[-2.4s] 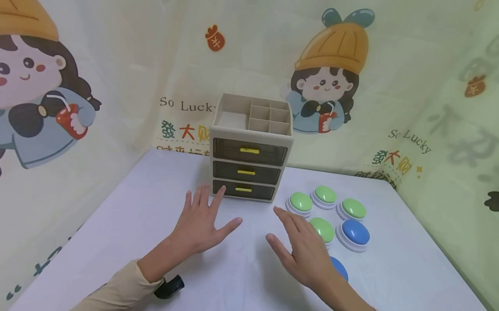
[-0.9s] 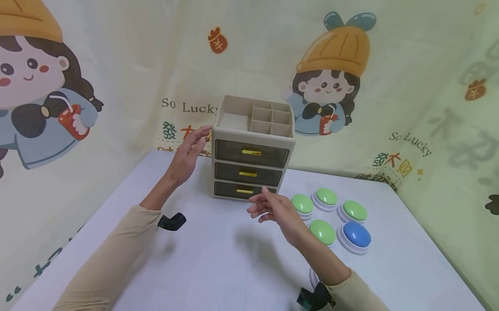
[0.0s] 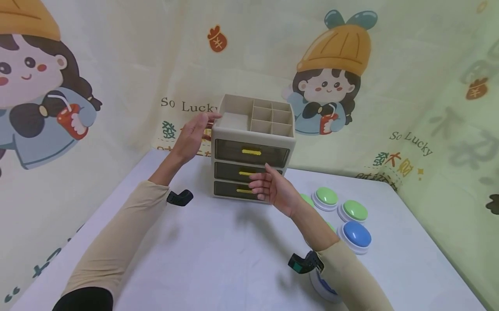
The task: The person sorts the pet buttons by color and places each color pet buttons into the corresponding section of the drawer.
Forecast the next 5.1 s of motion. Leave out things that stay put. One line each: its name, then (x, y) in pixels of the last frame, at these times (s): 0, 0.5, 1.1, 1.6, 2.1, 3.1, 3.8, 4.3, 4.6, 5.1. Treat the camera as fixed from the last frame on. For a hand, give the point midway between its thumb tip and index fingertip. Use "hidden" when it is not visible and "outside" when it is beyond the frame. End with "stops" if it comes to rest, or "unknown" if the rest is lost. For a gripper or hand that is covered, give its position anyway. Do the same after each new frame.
translucent gray drawer with yellow handle: (251, 153) (251, 153) (251, 153) (251, 154) (250, 162) (249, 178) stops
left hand: (213, 114) (216, 121) (216, 121) (216, 122) stops
right hand: (256, 172) (253, 161) (251, 153) (251, 157) (251, 169) (247, 193) (241, 219) (256, 225) (271, 230) (281, 230)

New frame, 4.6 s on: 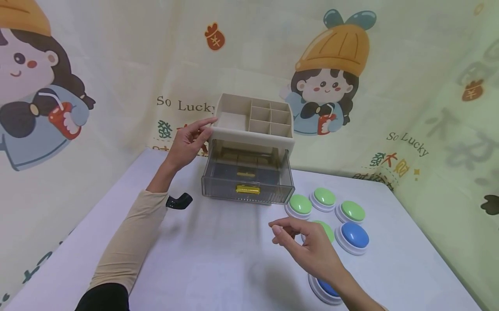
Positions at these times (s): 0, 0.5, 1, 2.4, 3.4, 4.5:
green pet button with white base: (326, 232) (326, 232) (326, 232) (326, 232) (314, 232) (315, 227)
right hand: (270, 232) (280, 232) (294, 227) (316, 233) (316, 233) (321, 226)

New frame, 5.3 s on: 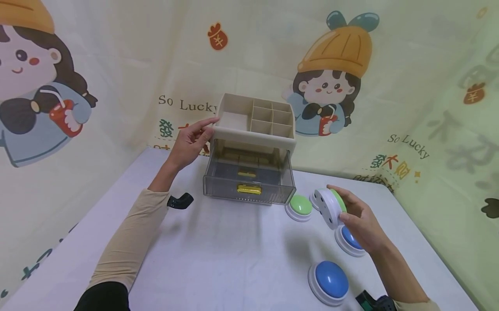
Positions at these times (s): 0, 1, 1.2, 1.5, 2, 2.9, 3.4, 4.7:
green pet button with white base: (331, 207) (324, 187) (322, 183) (317, 176) (312, 169) (290, 158) (274, 153) (242, 157)
right hand: (334, 200) (326, 183) (324, 178) (320, 171) (312, 164) (289, 153) (271, 148) (235, 154)

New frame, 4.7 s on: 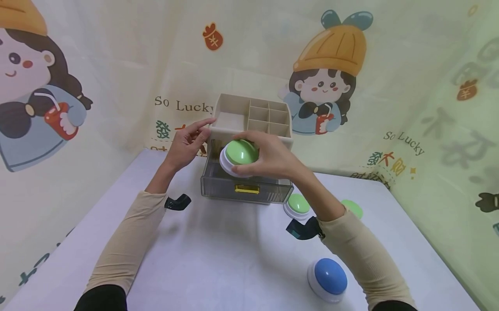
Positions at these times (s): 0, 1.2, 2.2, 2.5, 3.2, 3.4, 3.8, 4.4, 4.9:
green pet button with white base: (239, 156) (228, 174) stops
right hand: (232, 154) (227, 152) (255, 154) (267, 156) (298, 154) (302, 155) (303, 160) (295, 176) (291, 189)

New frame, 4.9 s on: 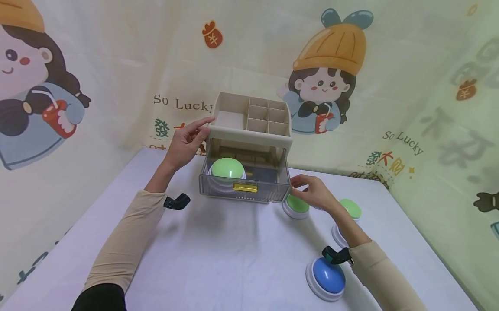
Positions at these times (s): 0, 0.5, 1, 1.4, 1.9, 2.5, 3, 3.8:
green pet button with white base: (296, 206) (296, 206) (296, 204) (297, 204) (299, 200) (307, 187) (315, 183) (323, 173)
right hand: (290, 188) (292, 194) (295, 201) (295, 205) (298, 198) (307, 184) (314, 180) (324, 169)

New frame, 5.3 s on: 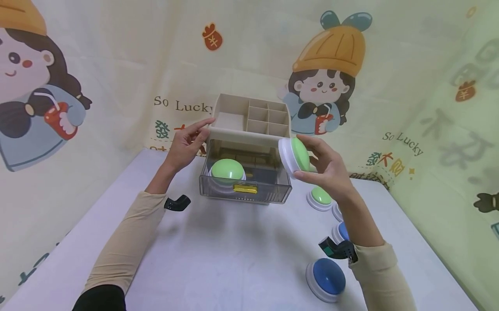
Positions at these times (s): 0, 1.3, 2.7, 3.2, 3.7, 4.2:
green pet button with white base: (295, 156) (267, 165) (264, 175) stops
right hand: (296, 155) (265, 164) (267, 186) (260, 204) (254, 217) (240, 225)

